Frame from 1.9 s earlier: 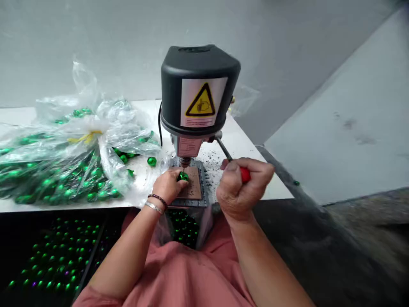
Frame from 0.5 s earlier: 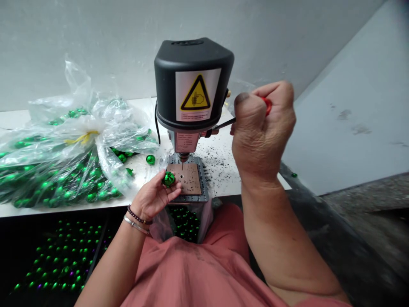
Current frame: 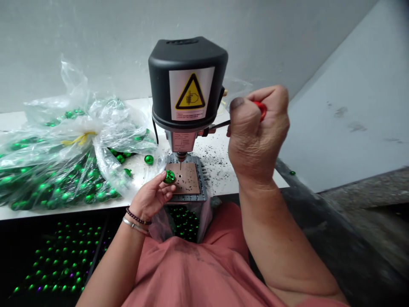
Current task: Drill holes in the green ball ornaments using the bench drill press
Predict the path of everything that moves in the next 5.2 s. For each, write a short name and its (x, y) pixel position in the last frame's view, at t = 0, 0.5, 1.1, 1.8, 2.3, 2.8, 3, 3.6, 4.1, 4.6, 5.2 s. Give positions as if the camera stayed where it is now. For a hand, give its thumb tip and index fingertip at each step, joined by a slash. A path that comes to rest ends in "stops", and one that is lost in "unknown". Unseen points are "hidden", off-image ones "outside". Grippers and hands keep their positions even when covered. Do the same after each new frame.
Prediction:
drill press lever with red knob: (261, 110) (261, 84) (262, 89) (244, 158) (240, 166) (258, 96) (259, 94) (260, 101) (260, 110) (261, 109) (262, 88)
green ball ornament: (169, 177) (176, 172) (182, 174) (181, 174) (181, 174) (178, 176) (180, 197) hidden hidden hidden hidden
green ball ornament: (149, 159) (149, 159) (149, 159) (149, 159) (149, 159) (149, 159) (149, 159) (149, 159) (151, 159) (160, 169) (178, 172)
green ball ornament: (127, 173) (127, 173) (127, 173) (127, 173) (127, 173) (127, 173) (127, 173) hidden hidden (152, 180) hidden
left hand: (168, 174)/(169, 176) (181, 172)/(179, 170) (185, 178)/(183, 169) (185, 178)/(183, 170) (184, 179)/(182, 170) (182, 180)/(179, 177) (183, 203)/(183, 195) (130, 173)/(132, 170) (153, 164)/(153, 157) (161, 170)/(163, 165) (180, 177)/(176, 167)
right hand: (241, 99)/(242, 109) (243, 68)/(249, 89) (242, 76)/(247, 97) (228, 151)/(231, 151) (222, 160)/(226, 157) (241, 87)/(243, 101) (238, 81)/(238, 98) (240, 88)/(236, 101) (240, 98)/(239, 108) (243, 96)/(242, 107) (240, 74)/(246, 94)

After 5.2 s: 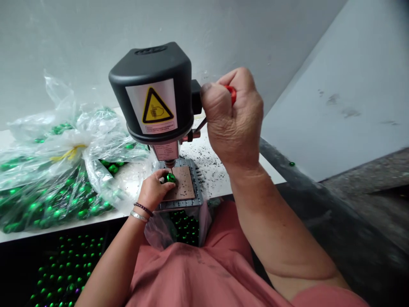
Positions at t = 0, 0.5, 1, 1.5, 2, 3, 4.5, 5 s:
drill press lever with red knob: (231, 94) (231, 96) (230, 141) (225, 166) (224, 171) (231, 107) (233, 112) (233, 113)
green ball ornament: hidden hidden hidden hidden hidden (153, 203) (168, 178) (174, 179)
left hand: (173, 183)/(169, 173) (176, 183)/(174, 172) (177, 183)/(174, 173) (177, 184)/(174, 173) (177, 185)/(175, 174) (159, 182)/(168, 188) (172, 181)/(172, 174) (177, 183)/(177, 177)
right hand: (207, 82)/(218, 101) (206, 85)/(218, 102) (209, 131)/(218, 140) (207, 157)/(212, 158) (206, 164)/(212, 161) (207, 95)/(215, 111) (211, 100)/(217, 116) (211, 101)/(217, 115)

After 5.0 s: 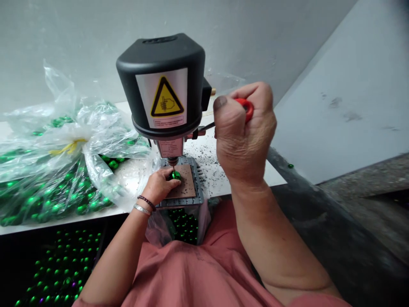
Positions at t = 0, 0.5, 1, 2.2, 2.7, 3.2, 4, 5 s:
drill press lever with red knob: (245, 109) (233, 161) (224, 174) (240, 105) (240, 108) (243, 117) (242, 125) (241, 128)
bunch of green ball ornaments: hidden hidden hidden (109, 162) (121, 152) (132, 171) stops
left hand: (178, 181)/(178, 175) (179, 181)/(177, 175) (178, 182)/(178, 177) (116, 168)/(113, 157) (118, 139)/(117, 140) (136, 154)/(134, 157) (146, 175)/(141, 164) unknown
right hand: (223, 96)/(227, 111) (215, 150)/(219, 153) (207, 167)/(213, 165) (214, 93)/(221, 105) (215, 99)/(221, 112) (215, 109)/(221, 116) (217, 116)/(222, 121) (217, 117)/(222, 122)

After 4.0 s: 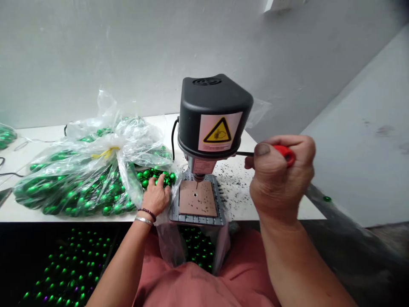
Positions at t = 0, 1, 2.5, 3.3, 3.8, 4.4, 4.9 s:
drill press lever with red knob: (285, 155) (284, 158) (285, 161) (266, 193) (287, 138) (281, 120) (277, 106)
green ball ornament: hidden hidden hidden hidden hidden (176, 206) (186, 198)
right hand: (260, 145)/(262, 148) (261, 146)/(262, 149) (263, 151)/(264, 154) (247, 184)/(252, 181) (263, 136)/(264, 147) (260, 90)/(267, 114) (258, 89)/(265, 111)

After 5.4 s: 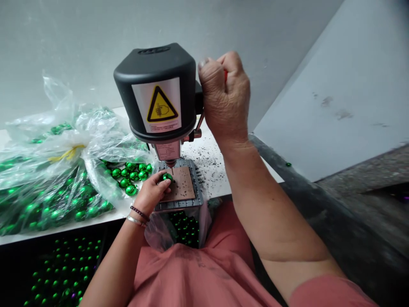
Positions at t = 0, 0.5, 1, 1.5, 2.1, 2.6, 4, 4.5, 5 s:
drill press lever with red knob: (226, 77) (226, 76) (233, 130) (226, 168) (228, 163) (222, 77) (224, 75) (226, 76) (232, 146)
green ball ornament: (167, 178) (175, 179) (174, 179) (175, 180) (174, 180) (173, 204) hidden hidden hidden
left hand: (173, 181)/(169, 172) (180, 183)/(179, 175) (179, 184)/(179, 175) (179, 184)/(179, 176) (179, 184)/(179, 178) (154, 178)/(154, 171) (170, 185)/(167, 176) (177, 184)/(176, 174) (177, 184)/(177, 178)
right hand: (206, 57)/(216, 83) (204, 57)/(218, 83) (215, 120)/(221, 132) (210, 161)/(213, 161) (211, 152)/(212, 153) (206, 68)/(211, 87) (203, 62)/(216, 83) (203, 64)/(216, 84) (214, 134)/(217, 140)

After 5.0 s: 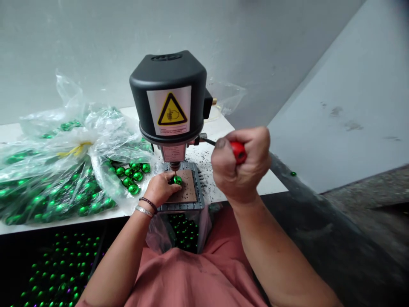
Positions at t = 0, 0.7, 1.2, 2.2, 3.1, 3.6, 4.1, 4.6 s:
drill press lever with red knob: (238, 152) (231, 175) (237, 160) (243, 123) (243, 126) (243, 133) (233, 167) (226, 180)
green ball ornament: hidden hidden hidden (165, 179) (172, 181) (177, 180) stops
left hand: (180, 186)/(179, 180) (179, 186)/(179, 180) (179, 187)/(180, 181) (171, 183)/(169, 174) (176, 187)/(172, 176) (180, 186)/(180, 178) stops
right hand: (221, 139)/(224, 145) (214, 168)/(217, 165) (219, 151)/(220, 153) (225, 113)/(225, 123) (223, 117)/(225, 124) (224, 125)/(226, 132) (216, 162)/(219, 160) (211, 175)/(213, 174)

